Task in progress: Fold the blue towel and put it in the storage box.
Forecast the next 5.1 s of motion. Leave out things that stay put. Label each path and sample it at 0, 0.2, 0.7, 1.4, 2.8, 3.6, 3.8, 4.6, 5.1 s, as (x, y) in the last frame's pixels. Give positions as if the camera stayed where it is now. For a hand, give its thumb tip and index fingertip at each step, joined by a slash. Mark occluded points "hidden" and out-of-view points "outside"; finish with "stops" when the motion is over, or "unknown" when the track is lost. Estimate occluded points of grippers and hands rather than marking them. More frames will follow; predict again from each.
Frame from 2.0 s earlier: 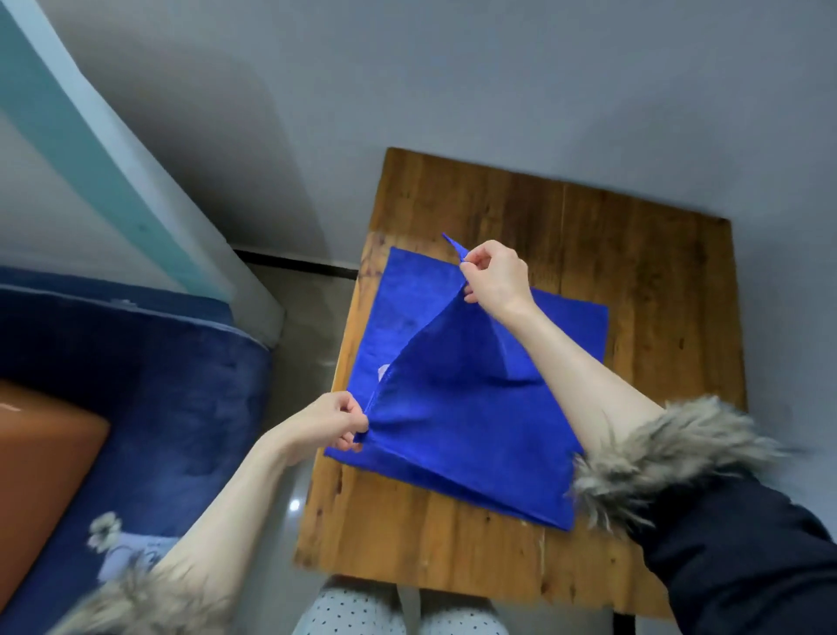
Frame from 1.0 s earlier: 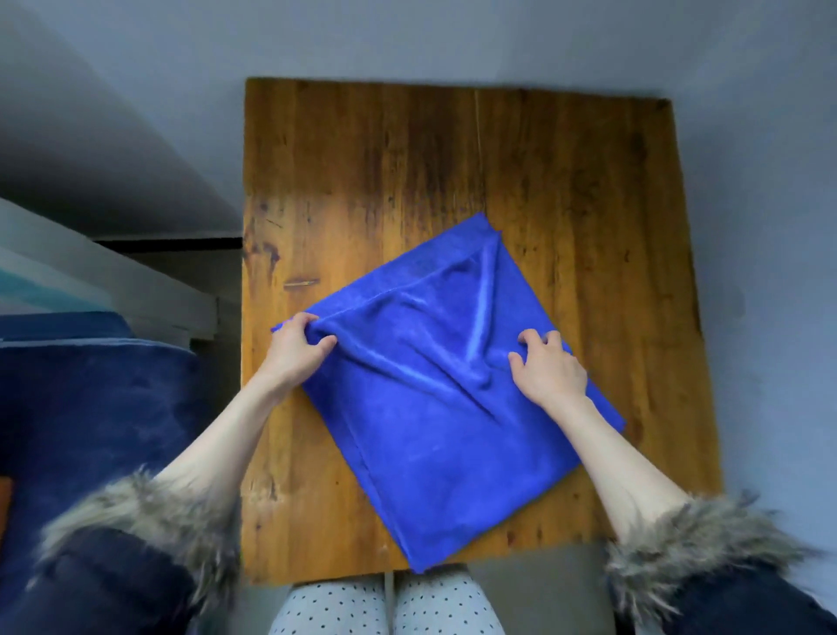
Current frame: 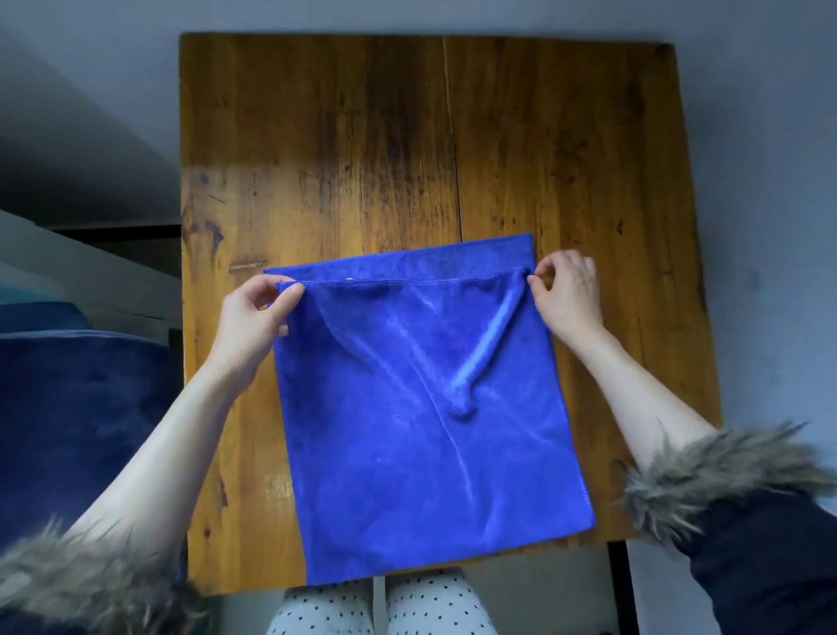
blue towel: (425, 408) (426, 414) (423, 400) (425, 391) hidden hidden outside (294, 288) (365, 425)
left hand: (300, 283)/(301, 288) (287, 289)/(290, 294) (258, 270)/(262, 276) (287, 280)/(285, 278) unknown
right hand: (535, 275)/(538, 275) (560, 274)/(559, 269) (548, 231)/(541, 223) (504, 239)/(509, 238) unknown

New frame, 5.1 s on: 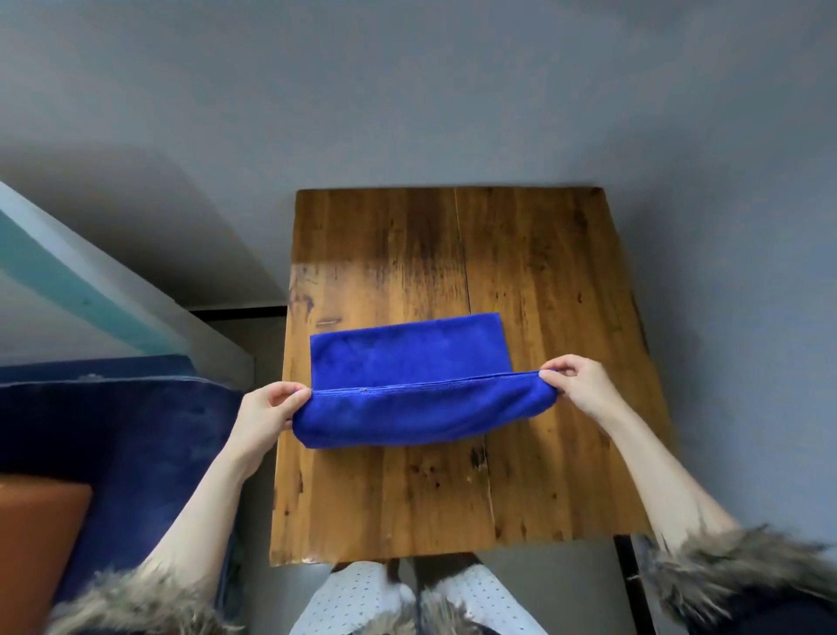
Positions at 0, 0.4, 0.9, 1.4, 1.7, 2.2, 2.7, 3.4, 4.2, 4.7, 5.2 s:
blue towel: (418, 386) (411, 358) (406, 355) (405, 348) (405, 348) (405, 348) (405, 348) (405, 348) (392, 311) (417, 309) (447, 302)
left hand: (307, 388)/(315, 391) (302, 336)/(309, 338) (314, 328)/(316, 331) (374, 361)/(370, 336) (373, 369)/(368, 340) (360, 344)/(354, 318) (401, 393)/(385, 361) (329, 386)/(320, 360) (312, 315)/(309, 317) (374, 298)/(374, 296) (475, 318)/(469, 311)
right hand: (543, 374)/(539, 371) (514, 312)/(511, 310) (493, 308)/(490, 307) (422, 350)/(424, 325) (429, 359)/(429, 331) (458, 337)/(465, 311) (435, 393)/(441, 362) (437, 387)/(441, 360) (385, 341)/(393, 311) (435, 346)/(442, 319) (505, 335)/(498, 330)

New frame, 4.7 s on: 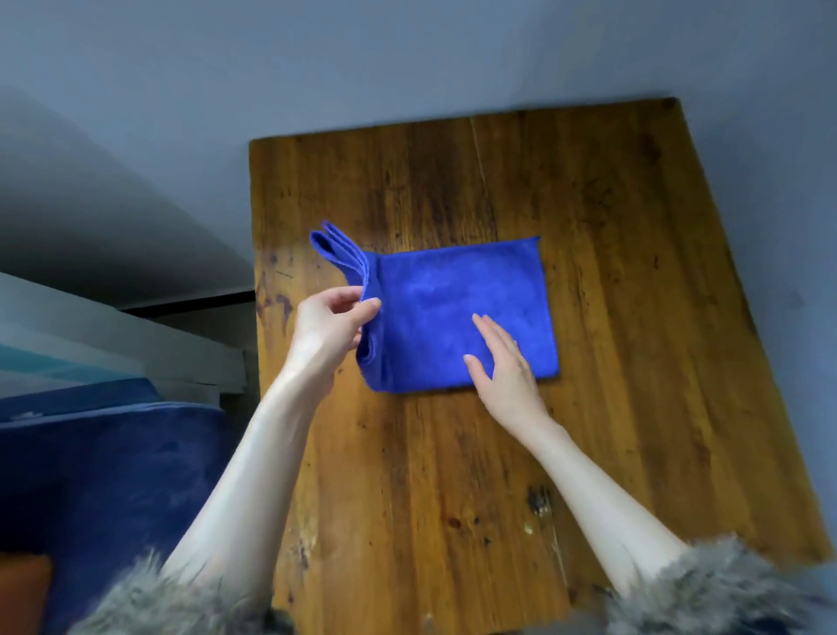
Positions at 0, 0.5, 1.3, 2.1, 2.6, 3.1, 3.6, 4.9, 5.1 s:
blue towel: (445, 317) (482, 292) (485, 307) (486, 306) (486, 306) (486, 306) (482, 314) (237, 596) outside
left hand: (376, 300)/(376, 294) (522, 309)/(510, 298) (468, 340)/(449, 307) (473, 294)/(464, 258) (481, 302)/(467, 262) (471, 335)/(464, 300) (427, 316)/(416, 302) outside/(123, 609) outside
right hand: (467, 354)/(474, 314) (563, 328)/(550, 320) (527, 291)/(536, 289) (499, 289)/(504, 253) (505, 290)/(508, 255) (515, 320)/(514, 287) (537, 297)/(543, 296) (316, 530)/(291, 509) outside

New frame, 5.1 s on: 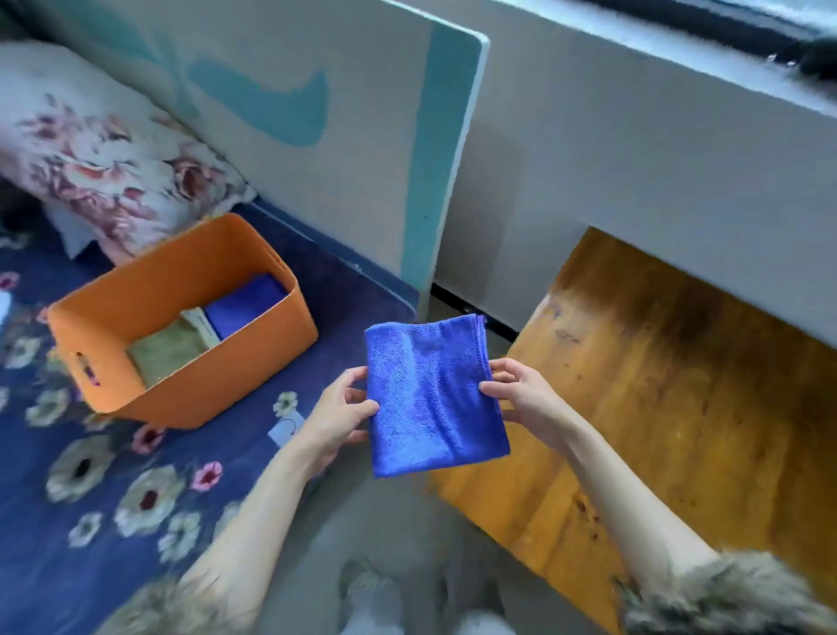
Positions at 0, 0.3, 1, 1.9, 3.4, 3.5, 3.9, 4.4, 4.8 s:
blue towel: (434, 395) (279, 391) (210, 284) (238, 305) (217, 275) (217, 275) (217, 275) hidden hidden
left hand: (374, 405)/(383, 371) (222, 416)/(223, 383) (181, 307)/(173, 295) (212, 331)/(207, 325) (191, 252)/(192, 238) (199, 232)/(207, 213) (301, 247)/(342, 204) outside/(629, 553) unknown
right hand: (480, 389)/(474, 373) (327, 371)/(320, 360) (232, 266)/(231, 262) (260, 285)/(262, 280) (234, 253)/(243, 223) (244, 233)/(266, 206) (352, 279)/(401, 233) outside unknown

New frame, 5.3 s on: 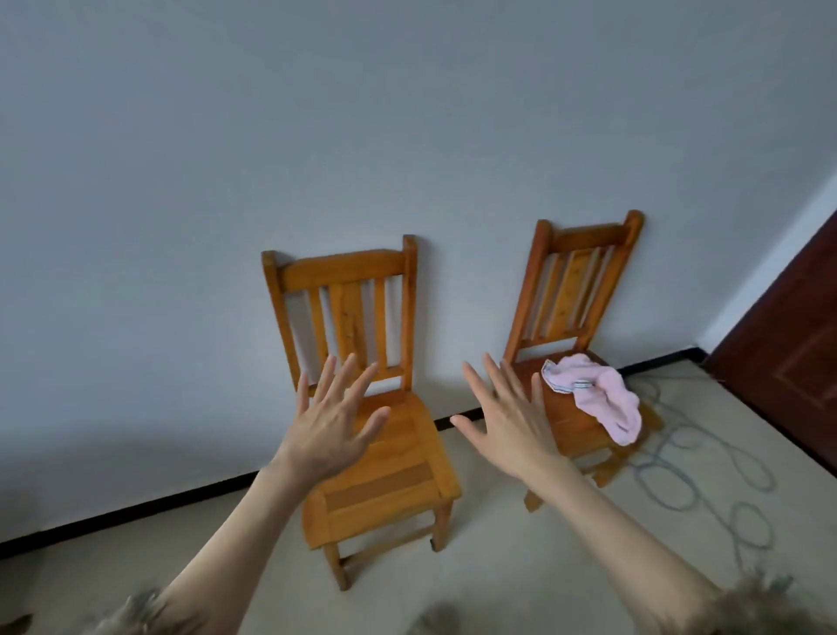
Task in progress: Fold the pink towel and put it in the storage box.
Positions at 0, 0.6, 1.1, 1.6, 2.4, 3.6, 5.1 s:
pink towel with striped border: (599, 393) (599, 393) (599, 393) (599, 393) (592, 394) (635, 248) (202, 632)
left hand: (388, 406)/(379, 356) (563, 344)/(562, 318) (606, 361)/(597, 349) (595, 384)/(597, 371) (597, 405)/(587, 393) (623, 221)/(628, 218) outside
right hand: (452, 409)/(466, 355) (620, 343)/(628, 319) (648, 364)/(647, 355) (634, 394)/(630, 402) (621, 401)/(623, 397) (628, 229)/(638, 230) (170, 401)/(227, 378)

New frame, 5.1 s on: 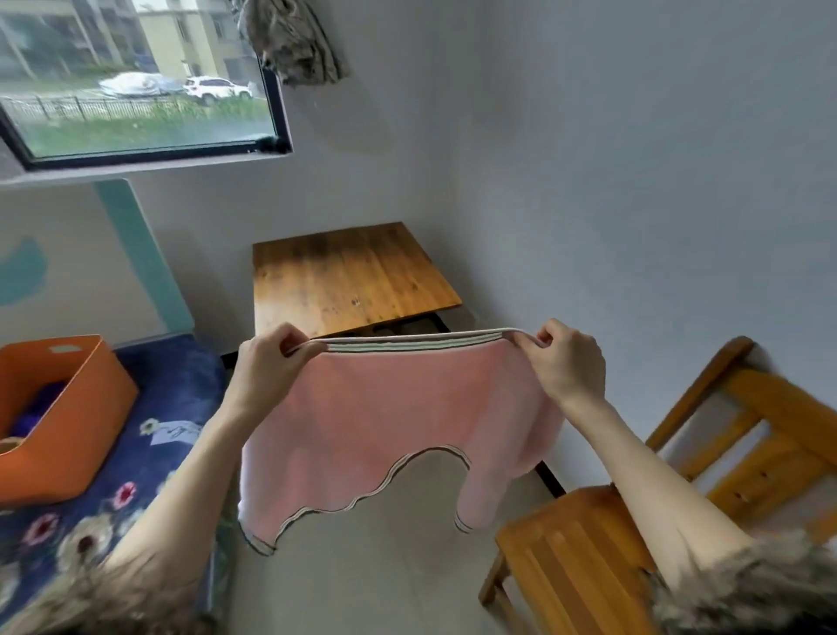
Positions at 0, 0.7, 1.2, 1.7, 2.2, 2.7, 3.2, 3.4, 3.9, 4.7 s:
pink towel with striped border: (392, 408) (370, 275) (342, 262) (341, 258) (343, 269) (343, 282) (333, 275) stops
left hand: (322, 346)/(308, 350) (299, 268)/(295, 271) (294, 250)/(287, 256) (293, 242)/(287, 248) (291, 255)/(291, 251) (297, 277)/(295, 274) (273, 266)/(275, 267) (271, 268)/(266, 269) (261, 268)/(250, 267) (275, 271)/(271, 270)
right hand: (504, 327)/(540, 351) (427, 238)/(444, 250) (399, 234)/(409, 238) (381, 232)/(390, 232) (377, 242)/(382, 238) (327, 272)/(335, 268) (325, 271)/(333, 266) stops

